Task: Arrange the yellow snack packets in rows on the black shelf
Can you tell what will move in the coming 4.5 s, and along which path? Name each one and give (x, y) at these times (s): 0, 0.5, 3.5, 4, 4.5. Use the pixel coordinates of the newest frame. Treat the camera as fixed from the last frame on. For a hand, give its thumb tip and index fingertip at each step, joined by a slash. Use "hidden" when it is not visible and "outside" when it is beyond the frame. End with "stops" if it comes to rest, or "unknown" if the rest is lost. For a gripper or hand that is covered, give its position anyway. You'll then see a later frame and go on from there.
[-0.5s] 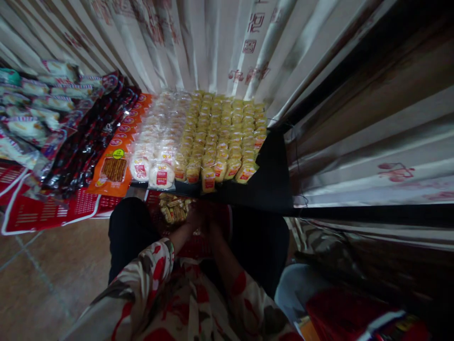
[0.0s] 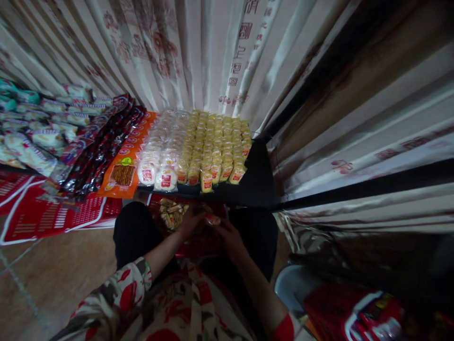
yellow snack packet with red label: (212, 220) (233, 210) hidden (248, 150) (247, 152)
left hand: (205, 213)/(204, 208) (232, 215)/(226, 211) unknown
right hand: (215, 226)/(215, 220) (243, 213)/(242, 205) unknown

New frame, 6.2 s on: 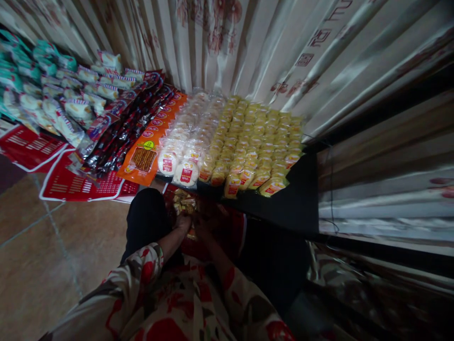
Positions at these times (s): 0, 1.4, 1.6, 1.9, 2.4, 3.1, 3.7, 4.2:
yellow snack packet with red label: hidden hidden (219, 226) (240, 226) (302, 215) (293, 174) (290, 172) (290, 170)
left hand: (192, 216)/(192, 214) (205, 224)/(203, 231) (218, 222)/(211, 231) (243, 219)/(234, 228) (299, 222)/(295, 218) (270, 219)/(277, 213) (267, 214)/(279, 207) (265, 223)/(277, 223)

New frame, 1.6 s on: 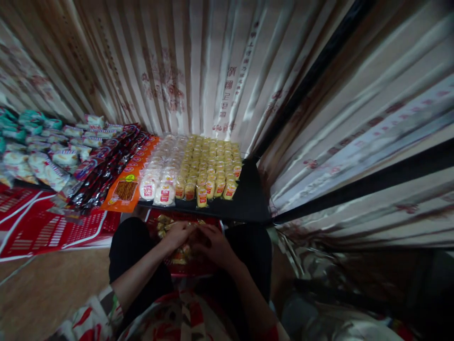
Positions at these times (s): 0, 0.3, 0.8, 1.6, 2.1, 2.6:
yellow snack packet with red label: (196, 230) (211, 223) (246, 202) (241, 179) stops
left hand: (195, 226)/(192, 237) (212, 217)/(208, 226) (243, 206)/(243, 205) (233, 215)/(237, 209) (231, 212)/(237, 205) (230, 218)/(238, 216)
right hand: (197, 245)/(195, 228) (214, 234)/(212, 220) (243, 214)/(247, 204) (239, 180)/(242, 177) (238, 180)/(239, 178) (245, 184)/(245, 182)

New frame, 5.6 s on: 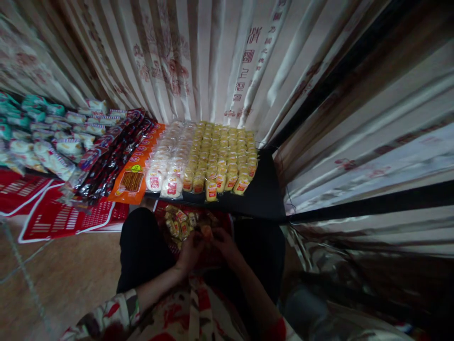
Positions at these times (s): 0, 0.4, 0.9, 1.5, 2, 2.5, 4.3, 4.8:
yellow snack packet with red label: (206, 231) (236, 214) (262, 189) (254, 178) (252, 176) stops
left hand: (201, 242)/(203, 238) (225, 231)/(231, 224) (259, 207)/(261, 196) (263, 203)/(255, 188) (260, 201)/(256, 186) (259, 199)/(257, 186) (170, 214)/(168, 208) (172, 214)/(171, 214)

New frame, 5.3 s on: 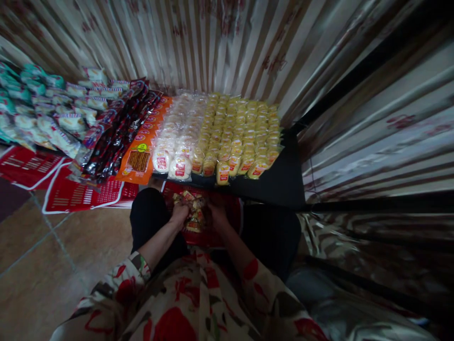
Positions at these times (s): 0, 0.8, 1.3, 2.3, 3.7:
yellow snack packet with red label: hidden (212, 211) (226, 207) (276, 168) (272, 164)
left hand: (193, 203)/(192, 205) (200, 218)/(201, 213) (214, 207)/(226, 205) (283, 194)/(280, 177) (266, 185)/(269, 175)
right hand: (207, 202)/(206, 198) (225, 212)/(221, 201) (232, 221)/(228, 204) (275, 173)/(275, 168) (269, 169)/(273, 163)

